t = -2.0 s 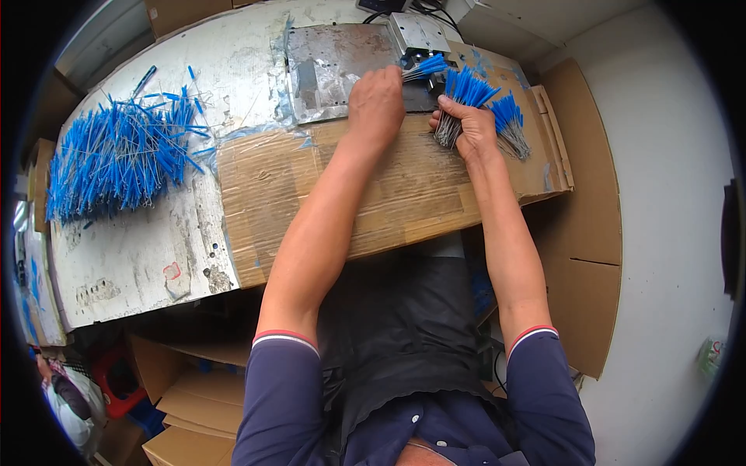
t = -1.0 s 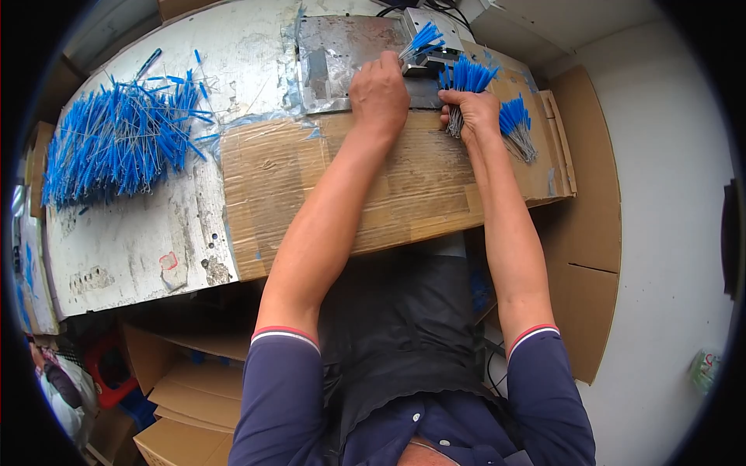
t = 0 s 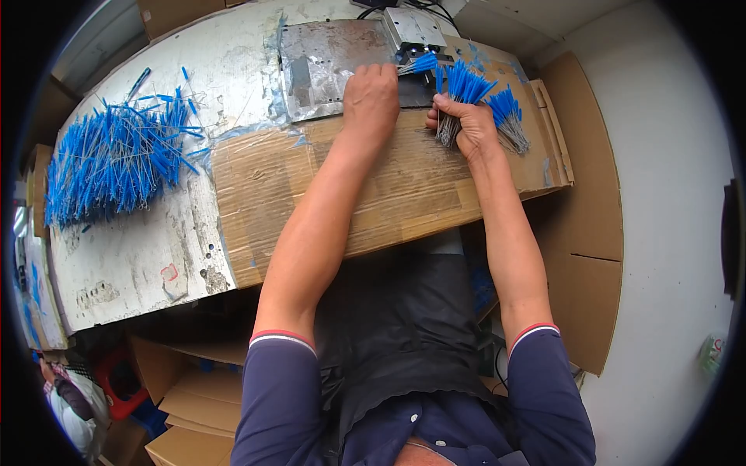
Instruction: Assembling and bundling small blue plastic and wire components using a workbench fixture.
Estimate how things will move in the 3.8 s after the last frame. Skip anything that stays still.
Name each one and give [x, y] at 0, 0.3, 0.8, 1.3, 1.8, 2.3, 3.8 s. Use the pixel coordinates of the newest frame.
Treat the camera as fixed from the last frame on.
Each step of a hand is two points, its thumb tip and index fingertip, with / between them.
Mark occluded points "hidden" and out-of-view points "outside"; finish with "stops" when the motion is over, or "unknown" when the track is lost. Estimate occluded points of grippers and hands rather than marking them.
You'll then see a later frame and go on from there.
small bunch of blue-tipped wires: [415, 65] [403, 51] [419, 48] [391, 36] [387, 36] [408, 50] [407, 50]
thick bundle of blue-tipped wires: [457, 100] [458, 100] [437, 102] [447, 93] [448, 91] [451, 92] [452, 85]
left hand: [387, 81]/[389, 77] [381, 75]/[380, 72] [405, 67]/[402, 65] [381, 61]/[376, 59] [378, 58]/[373, 58] [391, 67]/[386, 67] [384, 69]/[382, 67]
right hand: [437, 98]/[440, 98] [438, 96]/[442, 96] [416, 102]/[420, 99] [425, 93]/[431, 95] [428, 91]/[433, 95] [431, 88]/[433, 89] [426, 85]/[432, 87]

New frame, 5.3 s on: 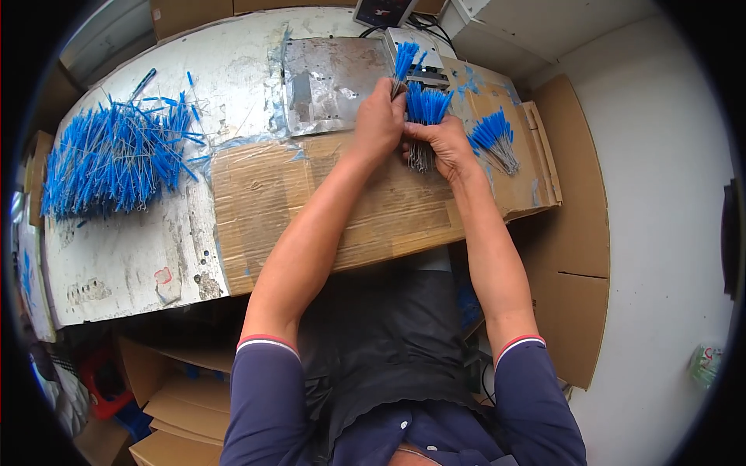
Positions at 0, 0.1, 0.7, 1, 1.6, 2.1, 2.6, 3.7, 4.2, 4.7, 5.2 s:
small bunch of blue-tipped wires: [402, 68] [405, 68] [390, 62] [377, 59] [414, 83] [419, 88] [385, 68] [414, 90] [397, 72] [404, 71] [391, 66]
thick bundle of blue-tipped wires: [425, 122] [427, 123] [446, 125] [448, 115] [452, 117] [454, 126] [439, 114] [447, 123] [448, 122] [433, 123] [451, 122]
left hand: [405, 95]/[399, 91] [406, 96]/[400, 91] [397, 89]/[393, 85] [379, 80]/[377, 76] [396, 99]/[396, 92] [393, 105]/[399, 95] [369, 93]/[371, 89] [390, 102]/[390, 96] [385, 91]/[381, 91] [405, 96]/[404, 95] [394, 88]/[390, 85]
right hand: [406, 124]/[409, 118] [408, 123]/[410, 118] [425, 124]/[431, 123] [424, 114]/[432, 115] [437, 110]/[437, 112] [432, 122]/[438, 122] [418, 116]/[426, 119] [433, 114]/[433, 116] [430, 116]/[431, 115] [418, 122]/[417, 118] [434, 119]/[435, 120]

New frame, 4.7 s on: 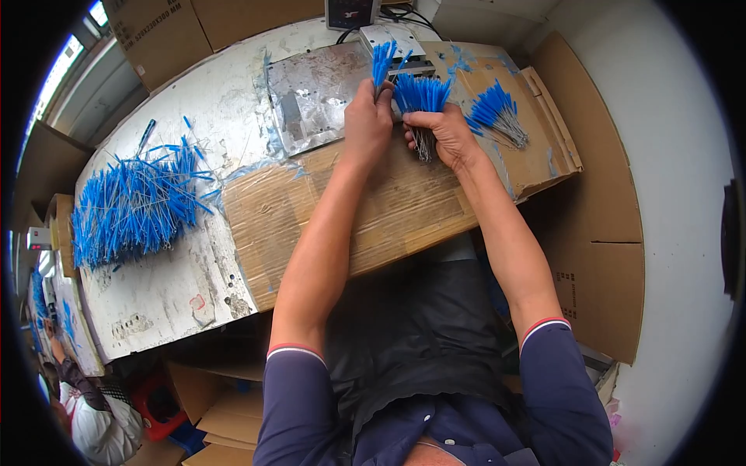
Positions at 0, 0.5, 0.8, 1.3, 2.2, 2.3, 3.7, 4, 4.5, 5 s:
small bunch of blue-tipped wires: [381, 68] [367, 66] [362, 67] [373, 69] [389, 82] [381, 76] [365, 71] [390, 78] [394, 87] [366, 73]
thick bundle of blue-tipped wires: [423, 113] [442, 107] [432, 101] [437, 100] [439, 109] [439, 111] [433, 101] [438, 107] [442, 106] [432, 99]
left hand: [389, 92]/[388, 91] [375, 87]/[371, 85] [369, 87]/[366, 86] [365, 86]/[360, 81] [370, 104]/[373, 94] [368, 101]/[367, 93] [359, 87]/[353, 81] [377, 98]/[374, 87] [373, 105]/[375, 96] [355, 96]/[352, 94]
right hand: [407, 116]/[406, 112] [424, 108]/[425, 109] [418, 99]/[417, 108] [418, 96]/[420, 101] [421, 107]/[424, 108] [418, 110]/[422, 110] [413, 102]/[415, 105] [418, 101]/[422, 103] [416, 108]/[427, 108] [408, 102]/[417, 104]

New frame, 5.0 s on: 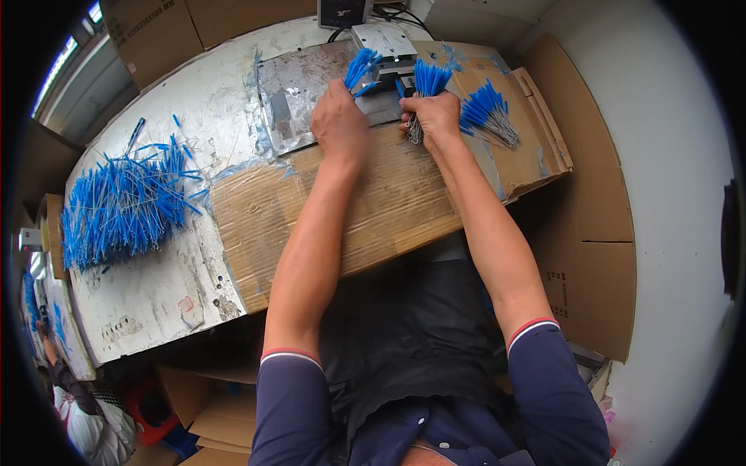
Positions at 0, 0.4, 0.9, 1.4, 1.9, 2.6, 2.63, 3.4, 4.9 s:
small bunch of blue-tipped wires: [359, 71] [365, 70] [381, 80] [382, 81] [368, 67] [339, 63] [338, 62] [352, 66] [364, 70]
thick bundle of blue-tipped wires: [424, 98] [425, 96] [435, 107] [433, 109] [415, 119] [429, 114] [430, 113] [428, 106] [426, 99]
left hand: [347, 95]/[344, 92] [351, 94]/[353, 86] [365, 98]/[363, 88] [360, 101]/[362, 92] [368, 86]/[364, 83] [346, 88]/[344, 83] stops
right hand: [401, 101]/[410, 103] [402, 100]/[408, 100] [412, 102]/[414, 101] [415, 103]/[414, 105] [393, 120]/[395, 117] [407, 111]/[412, 109] [407, 109]/[412, 108] [411, 102]/[414, 101] [403, 103]/[409, 105]

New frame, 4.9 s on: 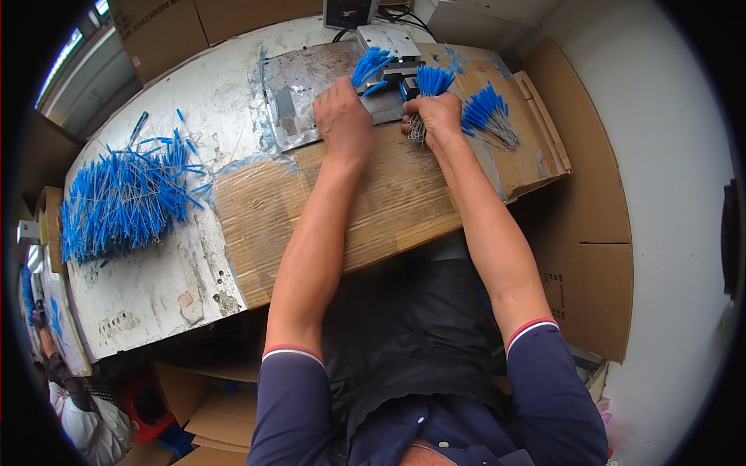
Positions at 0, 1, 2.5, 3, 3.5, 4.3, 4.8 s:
small bunch of blue-tipped wires: [368, 70] [391, 84] [388, 82] [366, 70] [366, 69] [386, 81] [386, 85]
thick bundle of blue-tipped wires: [428, 100] [437, 114] [434, 110] [431, 104] [428, 97] [435, 108] [431, 112]
left hand: [352, 89]/[352, 87] [368, 102]/[371, 96] [368, 98]/[369, 88] [350, 94]/[349, 89] [352, 91]/[349, 86] [366, 97]/[367, 86] [364, 101]/[366, 93]

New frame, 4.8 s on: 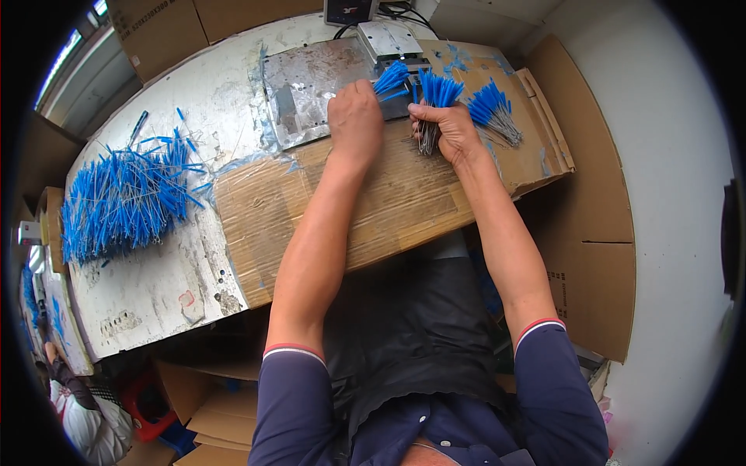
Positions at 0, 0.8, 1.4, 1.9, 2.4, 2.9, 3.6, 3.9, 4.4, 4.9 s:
small bunch of blue-tipped wires: [388, 82] [362, 67] [379, 72] [390, 82] [370, 69] [368, 65] [382, 72] [385, 76] [392, 83] [337, 69]
thick bundle of blue-tipped wires: [434, 110] [427, 96] [430, 98] [435, 105] [437, 109] [429, 102] [432, 105] [435, 109] [441, 114] [444, 124]
left hand: [365, 99]/[368, 90] [351, 89]/[345, 81] [362, 89]/[360, 80] [367, 97]/[370, 90] [358, 90]/[354, 80] [358, 89]/[349, 76] [367, 90]/[365, 80] [369, 93]/[366, 85] [370, 96]/[372, 89] [350, 91]/[347, 83]
right hand: [413, 106]/[417, 107] [408, 94]/[414, 94] [413, 93]/[416, 93] [420, 101]/[421, 101] [420, 101]/[421, 103] [411, 102]/[414, 106] [415, 94]/[416, 99] [420, 97]/[421, 99] [420, 105]/[420, 106] [429, 112]/[433, 114]

